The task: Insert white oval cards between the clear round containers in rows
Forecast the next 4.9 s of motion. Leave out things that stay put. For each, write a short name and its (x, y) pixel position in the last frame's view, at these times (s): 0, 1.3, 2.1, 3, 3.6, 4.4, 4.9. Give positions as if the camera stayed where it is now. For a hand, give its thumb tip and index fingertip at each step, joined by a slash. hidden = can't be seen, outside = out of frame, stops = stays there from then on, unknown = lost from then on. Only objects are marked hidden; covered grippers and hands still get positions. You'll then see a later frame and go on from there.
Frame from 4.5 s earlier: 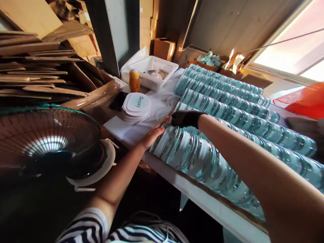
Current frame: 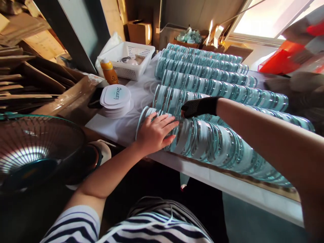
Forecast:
left hand: (174, 135)/(179, 123) (177, 136)/(177, 121) (194, 140)/(198, 126) (194, 140)/(196, 127) (198, 141)/(201, 127) (213, 149)/(216, 130) (215, 149)/(219, 131)

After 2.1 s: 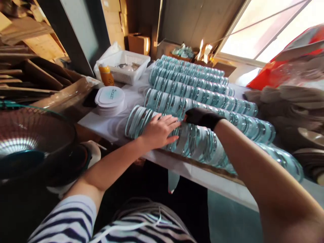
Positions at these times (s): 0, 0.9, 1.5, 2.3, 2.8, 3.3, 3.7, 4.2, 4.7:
left hand: (177, 137)/(181, 125) (177, 137)/(180, 126) (180, 137)/(183, 125) (193, 145)/(196, 129) (195, 144)/(199, 130) (206, 156)/(214, 140) (204, 155)/(212, 139) (204, 154)/(212, 139) (226, 166)/(235, 148)

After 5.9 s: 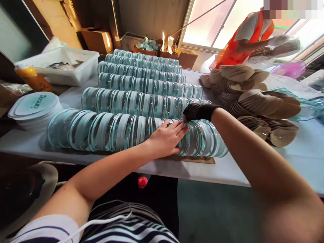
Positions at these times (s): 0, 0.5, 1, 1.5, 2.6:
left hand: (183, 148)/(188, 128) (181, 149)/(188, 127) (178, 147)/(189, 129) (196, 152)/(202, 130) (211, 154)/(217, 133)
right hand: (186, 118)/(186, 121) (183, 120)/(184, 119) (186, 163)/(186, 162) (197, 121)/(197, 121) unknown

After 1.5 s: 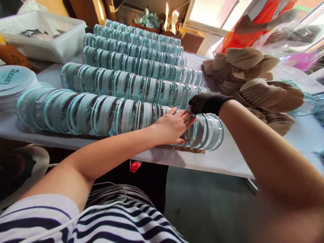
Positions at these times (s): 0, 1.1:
left hand: (186, 141)/(195, 119) (202, 143)/(211, 122)

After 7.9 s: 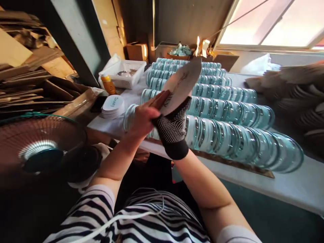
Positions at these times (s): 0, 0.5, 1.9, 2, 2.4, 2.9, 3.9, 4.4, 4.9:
bunch of white oval cards: (181, 86) (208, 151) (180, 185) (182, 185) (191, 191) (220, 162) (191, 148) (201, 173) (203, 161)
left hand: (162, 105)/(165, 92) (179, 159)/(168, 134) (174, 176)/(174, 172) (176, 178)/(176, 173) (186, 193)/(191, 182) (205, 164)/(217, 162) (190, 154)/(183, 140) (187, 166)/(193, 162) (195, 170)/(192, 168)
right hand: (155, 99)/(197, 83) (223, 158)/(219, 155) unknown

